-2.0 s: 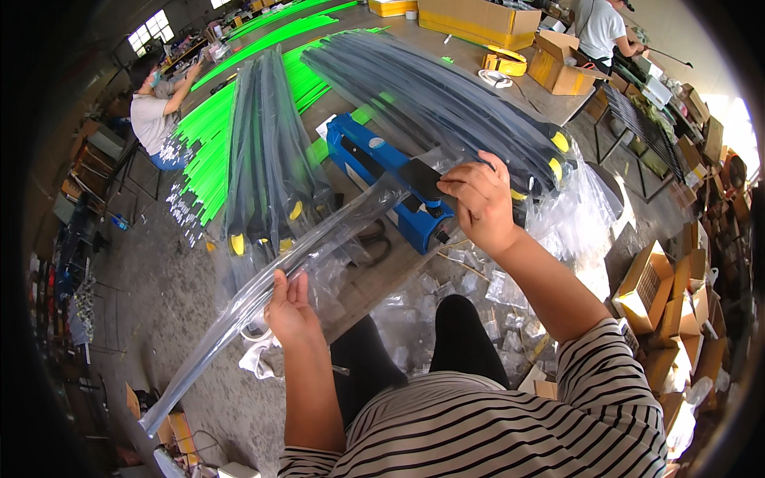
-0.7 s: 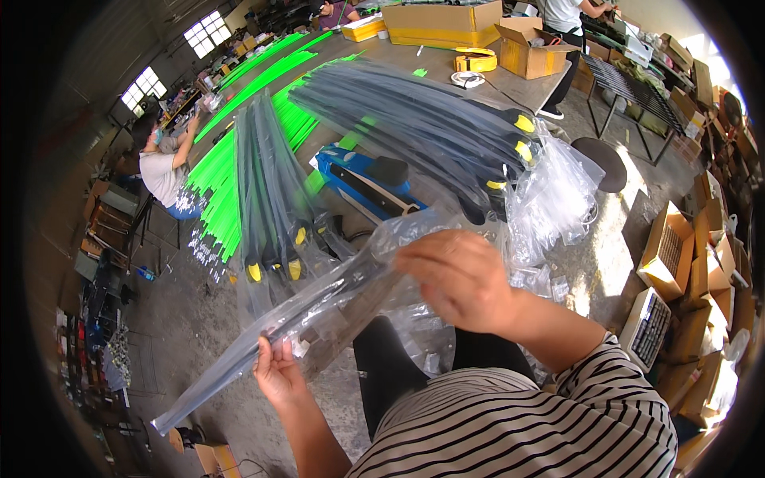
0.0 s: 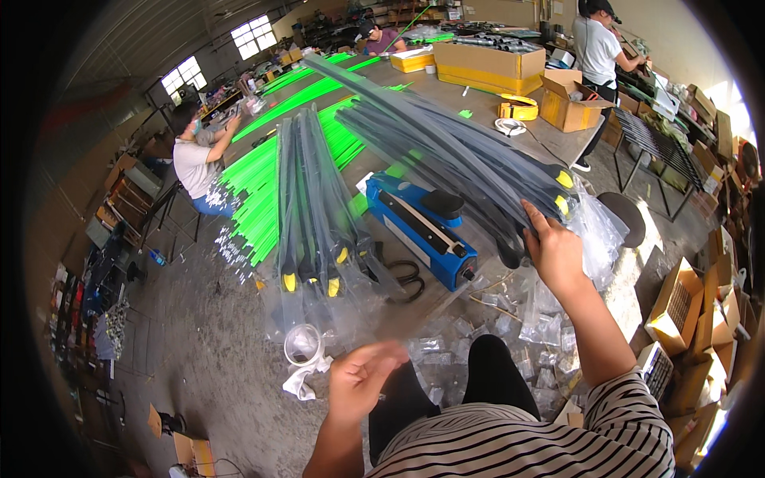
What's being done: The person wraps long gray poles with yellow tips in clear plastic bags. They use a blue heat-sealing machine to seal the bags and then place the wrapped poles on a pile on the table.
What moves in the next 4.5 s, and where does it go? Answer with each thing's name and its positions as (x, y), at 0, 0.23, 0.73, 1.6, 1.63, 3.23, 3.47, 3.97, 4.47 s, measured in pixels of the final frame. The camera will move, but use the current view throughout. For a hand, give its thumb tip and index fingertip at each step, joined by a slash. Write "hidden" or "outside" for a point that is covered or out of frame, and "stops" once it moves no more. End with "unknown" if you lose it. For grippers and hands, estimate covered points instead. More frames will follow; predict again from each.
gray pole in clear plastic bag: (424, 125) (429, 145) (429, 161) hidden hidden hidden hidden hidden hidden
gray pole in clear plastic bag: hidden hidden (320, 196) (360, 234) (354, 219) (281, 317) (287, 322) (281, 337) (277, 341)
left hand: (388, 360)/(393, 344) (372, 360)/(373, 346) (367, 293)/(344, 301) (421, 383)/(412, 384) (408, 375)/(404, 376) (343, 337)/(340, 321) (331, 335)/(329, 322) (266, 336)/(265, 323) (259, 342)/(257, 329)
right hand: (528, 235)/(525, 204) (507, 222)/(502, 194) (496, 274)/(495, 265) (425, 343)/(420, 336) (430, 349)/(426, 339) (444, 370)/(423, 352) (446, 349)/(434, 333) (499, 296)/(496, 314) (498, 291)/(492, 301)

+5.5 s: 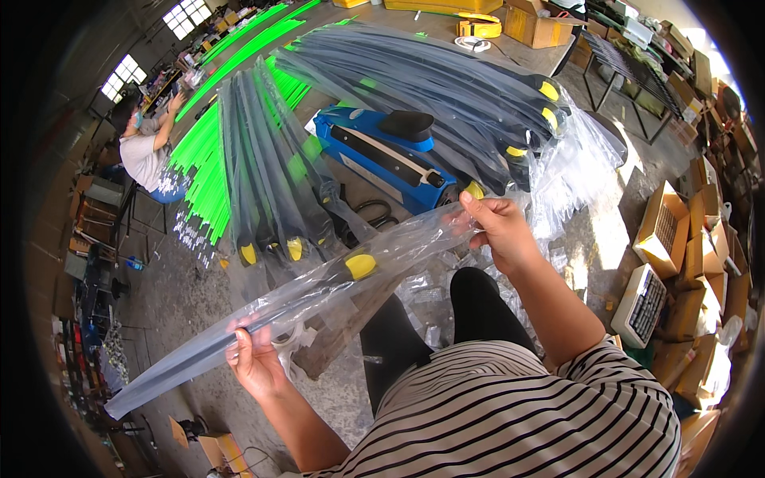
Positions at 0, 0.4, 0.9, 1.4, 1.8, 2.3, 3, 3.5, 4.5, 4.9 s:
gray pole in clear plastic bag: (251, 325) (254, 324) (263, 293) (276, 272) (275, 273) (276, 274) (282, 268) (283, 268) (249, 370) (314, 91)
left hand: (237, 336)/(235, 321) (242, 336)/(239, 320) (262, 295)/(264, 288) (285, 266)/(289, 258) (284, 268)/(288, 259) (286, 267)/(289, 258) (288, 267)/(290, 257) (287, 267)/(290, 258) (266, 365)/(259, 346) (333, 339)/(333, 314)
right hand: (466, 193)/(459, 213) (460, 177)/(454, 189) (435, 124)/(432, 130) (430, 108)/(427, 116) (427, 116)/(424, 122) (454, 120)/(438, 100) (455, 169)/(443, 167) (454, 170)/(445, 170) (417, 335)/(381, 310) (516, 219)/(510, 188)

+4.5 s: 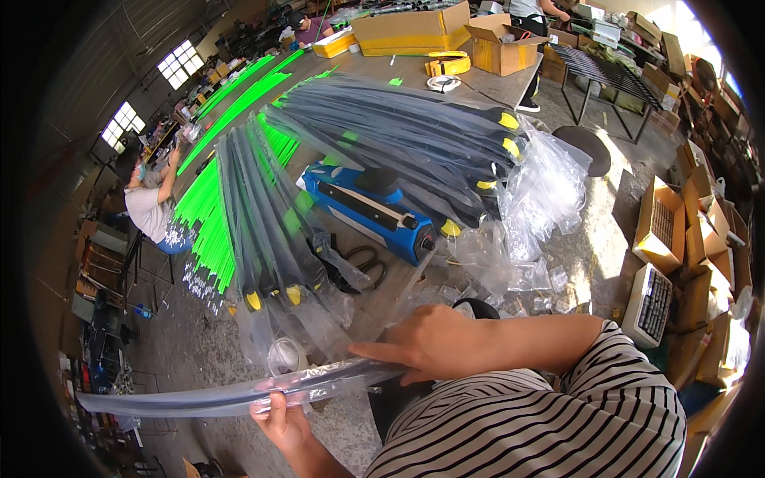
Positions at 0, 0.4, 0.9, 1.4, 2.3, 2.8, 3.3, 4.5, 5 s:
gray pole in clear plastic bag: (257, 397) (295, 160) (373, 127) (361, 160) hidden hidden hidden hidden hidden
left hand: (273, 394)/(267, 378) (331, 369)/(330, 348) (358, 386)/(356, 372) (369, 393)/(372, 390) (367, 402)/(364, 402) (431, 382)/(422, 378) (442, 377)/(440, 374) (421, 391)/(419, 382) (299, 305)/(284, 309)
right hand: (404, 361)/(369, 341) (483, 249)/(473, 223) (465, 192)/(465, 170) (469, 272)/(482, 278) (671, 433)/(647, 451) (379, 330)/(391, 317) (400, 325)/(408, 320) (358, 309)/(372, 305) (363, 316)/(375, 311)

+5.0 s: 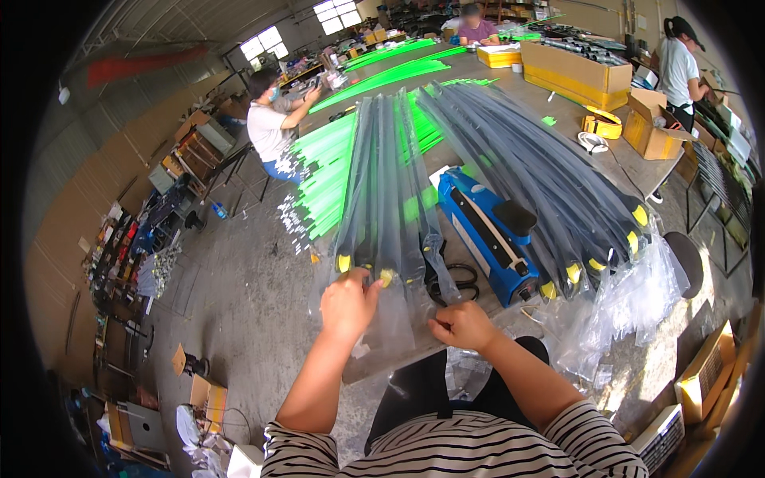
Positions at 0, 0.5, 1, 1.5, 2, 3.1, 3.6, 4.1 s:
gray pole in clear plastic bag: (385, 185) (387, 184) (422, 202) (339, 241) (334, 260) (346, 273) (328, 265) (313, 279)
left hand: (383, 288)/(367, 284) (387, 285)/(372, 292) (445, 343)/(433, 343) (274, 242)/(313, 234) (357, 278)/(360, 272) (379, 289)/(382, 281) (408, 313)/(411, 300) (362, 296)/(367, 286)
right hand: (434, 325)/(445, 326) (430, 306)/(439, 310) (445, 287)/(436, 298) (491, 379)/(487, 373) (482, 381)/(479, 365) (478, 374)/(478, 362) (468, 370)/(465, 351) (477, 368)/(477, 334)

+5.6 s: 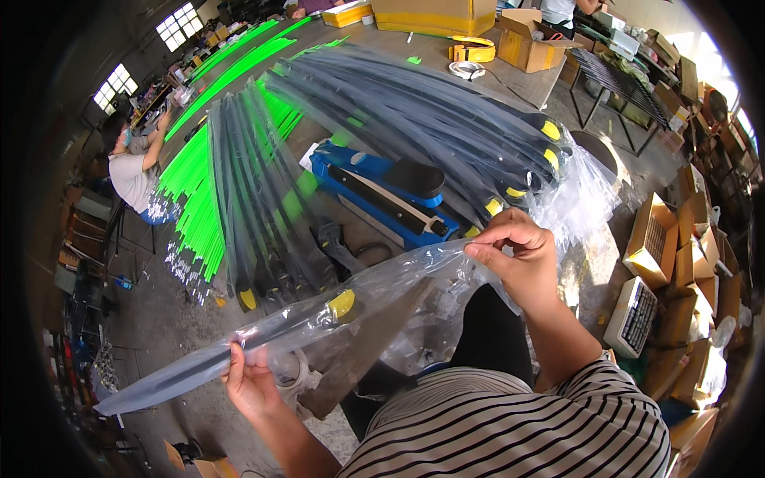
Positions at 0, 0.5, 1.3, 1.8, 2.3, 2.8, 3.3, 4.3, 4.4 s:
gray pole in clear plastic bag: (239, 350) (246, 348) (264, 340) (283, 317) (287, 316) stops
left hand: (232, 349)/(227, 341) (239, 350)/(234, 341) (266, 333)/(264, 325) (291, 306)/(289, 299) (295, 302)/(291, 296) stops
right hand: (470, 250)/(474, 244) (468, 240)/(459, 244) (460, 197)/(451, 201) (449, 155)/(443, 160) (438, 156)/(438, 167) (432, 157)/(427, 161) (430, 209)/(433, 186) (431, 182)/(438, 196) (429, 180)/(436, 195)

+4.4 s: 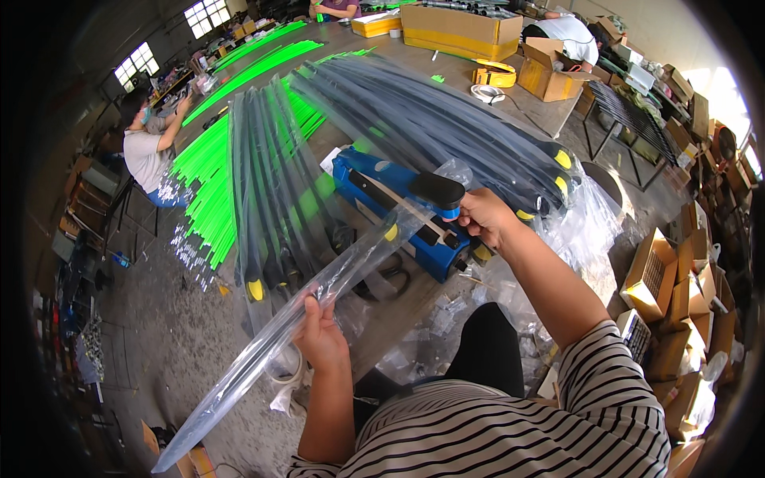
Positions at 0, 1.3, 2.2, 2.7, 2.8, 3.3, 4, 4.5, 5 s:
gray pole in clear plastic bag: (299, 307) (302, 308) (303, 308) (303, 305) (303, 303) (309, 299) (305, 299) (280, 333) (252, 240)
left hand: (309, 300)/(305, 290) (316, 298)/(312, 288) (315, 297)/(312, 286) (314, 296)/(312, 285) (315, 296)/(311, 284) (311, 296)/(312, 286) (311, 295)/(312, 286) (280, 331)/(283, 317) (374, 350)/(358, 308)
right hand: (446, 195)/(451, 210) (456, 200)/(468, 202) (425, 243)/(431, 202) (483, 226)/(463, 207) (482, 228)/(465, 213) (471, 238)/(466, 235) (472, 238)/(465, 235) (483, 286)/(472, 272) (499, 298)/(475, 274)

